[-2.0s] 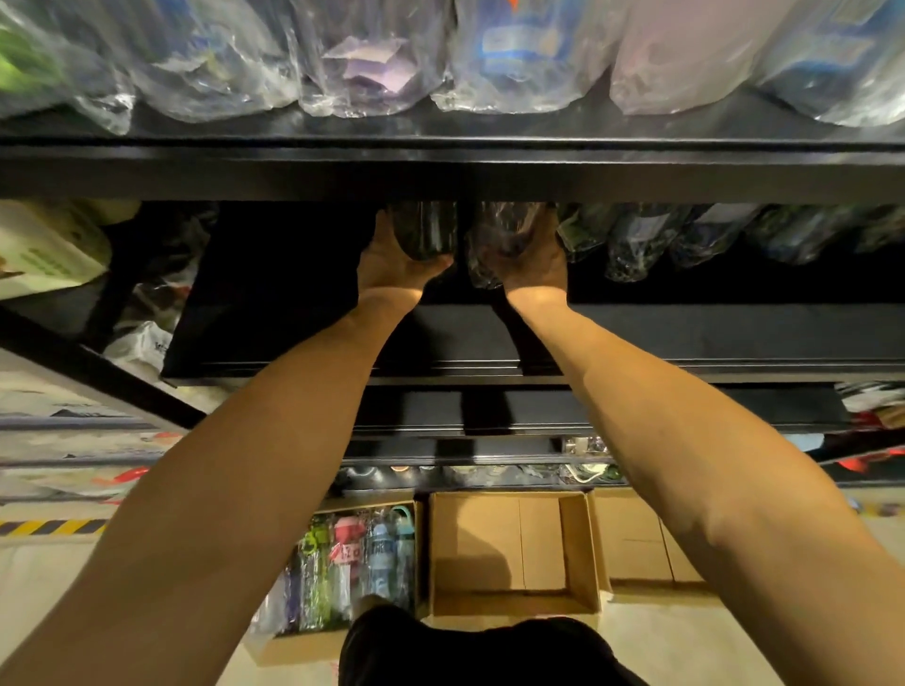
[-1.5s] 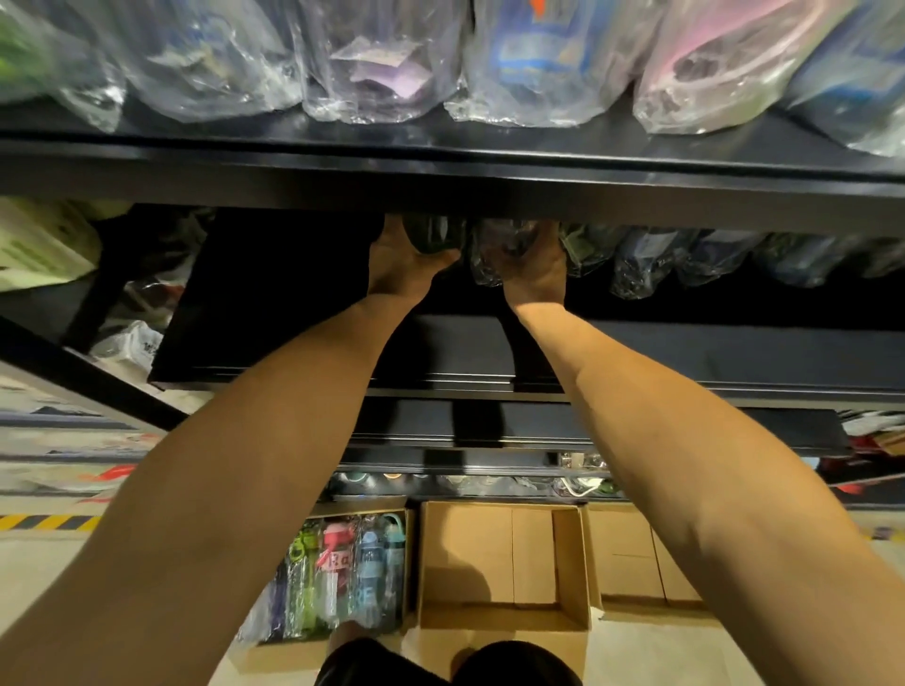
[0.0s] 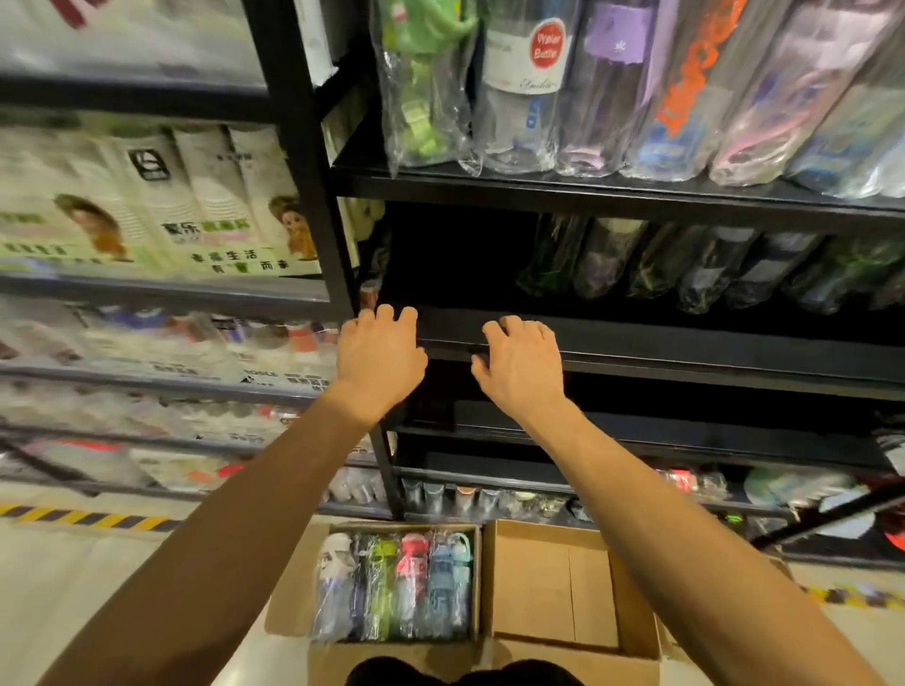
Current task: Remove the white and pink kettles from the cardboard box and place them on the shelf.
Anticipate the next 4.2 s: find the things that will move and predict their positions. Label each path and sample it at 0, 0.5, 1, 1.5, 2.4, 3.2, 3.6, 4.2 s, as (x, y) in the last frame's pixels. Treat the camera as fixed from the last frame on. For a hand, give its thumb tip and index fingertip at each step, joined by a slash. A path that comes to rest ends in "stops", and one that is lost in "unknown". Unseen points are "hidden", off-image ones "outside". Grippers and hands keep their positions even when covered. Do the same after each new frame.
white-lidded bottle with handle: (334, 584) (334, 584) (334, 584) (334, 584) (337, 568) (341, 604) (340, 580) (377, 508)
pink-lidded bottle with handle: (412, 581) (412, 581) (412, 581) (412, 581) (414, 566) (412, 594) (407, 578) (447, 476)
left hand: (418, 348)/(405, 321) (369, 468)/(360, 444) (373, 557)/(362, 540) (372, 610)/(360, 593) (355, 592)/(320, 590) (358, 627)/(346, 627) (362, 606)/(347, 593) (398, 543)/(385, 538)
right hand: (475, 357)/(493, 332) (413, 467)/(429, 446) (418, 556)/(435, 534) (413, 608)/(428, 587) (386, 581)/(429, 569) (402, 619)/(411, 608) (399, 610)/(404, 583) (442, 518)/(460, 481)

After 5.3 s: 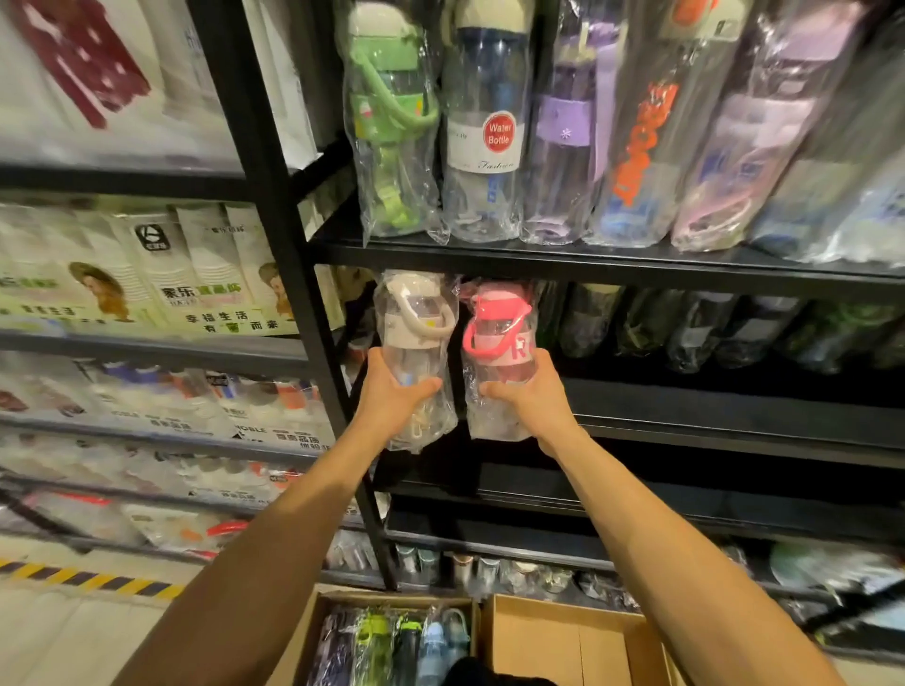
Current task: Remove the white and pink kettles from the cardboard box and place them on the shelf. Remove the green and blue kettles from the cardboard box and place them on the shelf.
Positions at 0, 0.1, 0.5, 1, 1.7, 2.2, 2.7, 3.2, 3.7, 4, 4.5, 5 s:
white-lidded bottle with handle: (416, 354) (418, 351) (419, 333) (422, 336) (431, 327) (434, 322) (437, 318) (440, 319) (436, 314) stops
pink-lidded bottle with handle: (499, 354) (501, 348) (493, 334) (496, 337) (491, 324) (489, 322) (487, 319) (485, 319) (484, 312) (484, 311) stops
left hand: (438, 381)/(400, 353) (440, 377)/(402, 350) (447, 357)/(404, 327) (449, 362)/(411, 336) (440, 346)/(423, 346) unknown
right hand: (480, 387)/(514, 355) (482, 376)/(515, 344) (476, 368)/(508, 337) (479, 371)/(506, 354) (479, 339)/(503, 322) unknown

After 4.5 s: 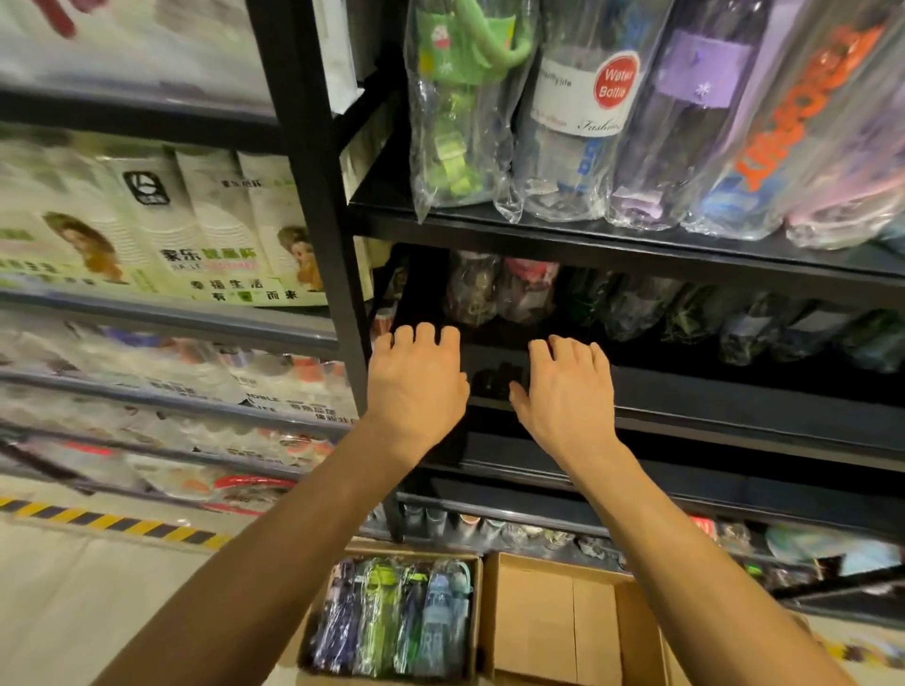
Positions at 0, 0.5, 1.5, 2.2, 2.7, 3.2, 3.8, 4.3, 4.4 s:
lime green bottle: (378, 617) (378, 617) (378, 617) (378, 617) (385, 600) (388, 605) (378, 548) (403, 480) (409, 459)
light blue bottle with lettering: (436, 624) (436, 624) (436, 624) (436, 624) (434, 607) (430, 610) (451, 534) (498, 454) (510, 438)
left hand: (464, 371)/(443, 339) (343, 542)/(329, 509) (376, 649)/(367, 621) (392, 626)/(363, 606) (403, 623)/(368, 614) (401, 623)/(380, 616) (395, 562)/(379, 551) (430, 490)/(385, 470) (442, 471)/(384, 439)
right hand: (514, 389)/(541, 355) (408, 535)/(429, 496) (408, 631)/(423, 596) (415, 627)/(455, 610) (410, 622)/(446, 627) (417, 633)/(431, 619) (436, 568)/(456, 529) (481, 493)/(505, 447) (489, 475)/(516, 429)

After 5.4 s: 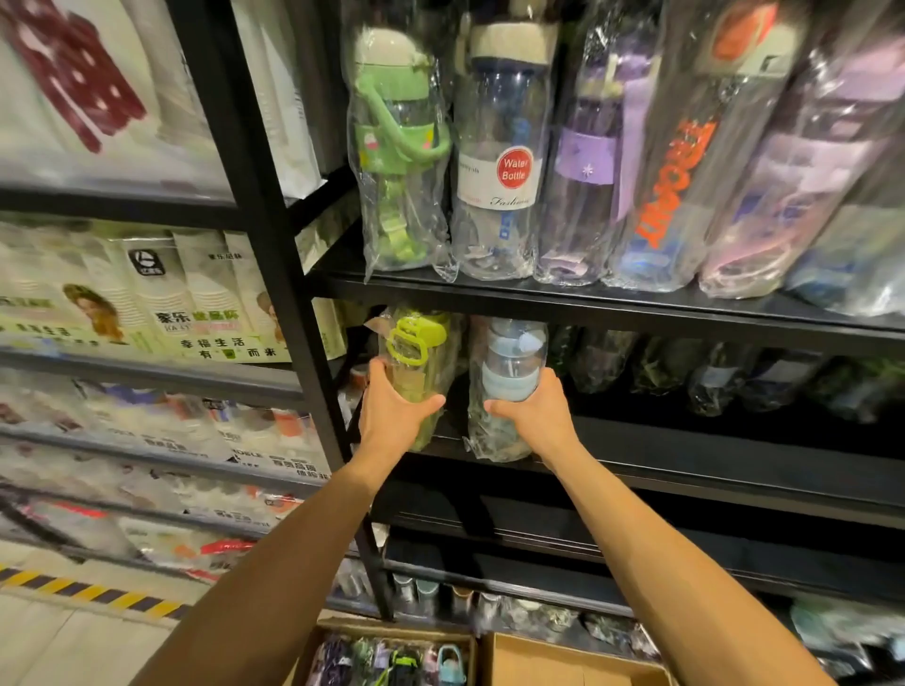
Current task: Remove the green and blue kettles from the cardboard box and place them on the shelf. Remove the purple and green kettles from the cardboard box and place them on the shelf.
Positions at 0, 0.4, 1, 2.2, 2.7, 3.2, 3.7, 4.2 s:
light blue bottle with lettering: (508, 382) (498, 375) stops
left hand: (446, 395)/(392, 359) (452, 388)/(408, 349) (454, 374)/(414, 384) (398, 484)/(377, 449) (326, 611)/(311, 567) outside/(294, 669) outside outside/(317, 685)
right hand: (484, 405)/(513, 375) (476, 399)/(504, 380) (477, 383)/(505, 410) (460, 481)/(492, 449) (384, 613)/(405, 578) (348, 684)/(373, 648) outside/(382, 685) outside

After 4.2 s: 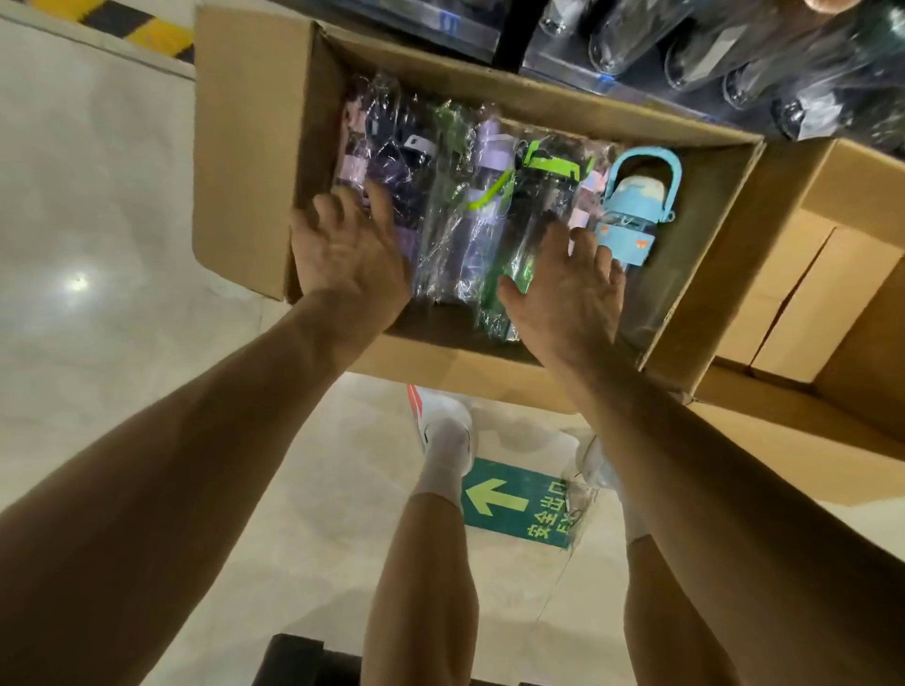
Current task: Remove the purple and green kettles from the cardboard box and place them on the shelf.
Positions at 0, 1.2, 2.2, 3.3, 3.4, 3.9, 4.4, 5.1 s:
dark purple bottle: (406, 191) (445, 341) hidden hidden hidden hidden hidden hidden
smoky green bottle with lime strap: (530, 233) (752, 298) hidden hidden hidden hidden hidden hidden
left hand: (403, 251)/(361, 183) (566, 408)/(418, 280) unknown
right hand: (500, 278)/(558, 230) (663, 402)/(692, 322) unknown

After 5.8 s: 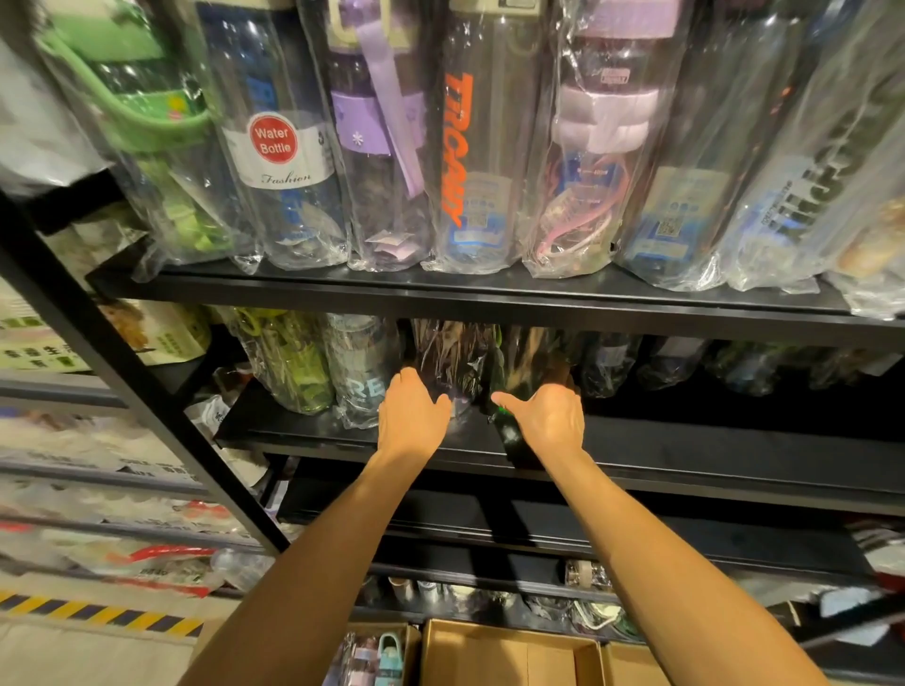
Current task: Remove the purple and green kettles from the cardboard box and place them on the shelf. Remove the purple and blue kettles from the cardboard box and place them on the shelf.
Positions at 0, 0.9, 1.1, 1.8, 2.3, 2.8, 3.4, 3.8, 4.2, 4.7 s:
lavender bottle with green strap: outside outside outside outside outside (320, 685) outside outside (283, 644) (274, 581)
turquoise bottle with loop handle: (389, 662) (389, 662) (389, 662) (389, 662) (389, 662) outside outside outside (349, 652) (356, 607)
left hand: (443, 395)/(418, 385) (289, 568)/(280, 530) (228, 645)/(222, 605) outside outside outside outside outside (292, 681)/(294, 660) (271, 642)/(266, 585)
right hand: (491, 394)/(531, 425) (360, 550)/(381, 505) (309, 609)/(333, 566) outside/(332, 676) outside/(363, 676) outside/(395, 682) outside outside/(380, 685) (322, 672)/(360, 647) (311, 635)/(369, 596)

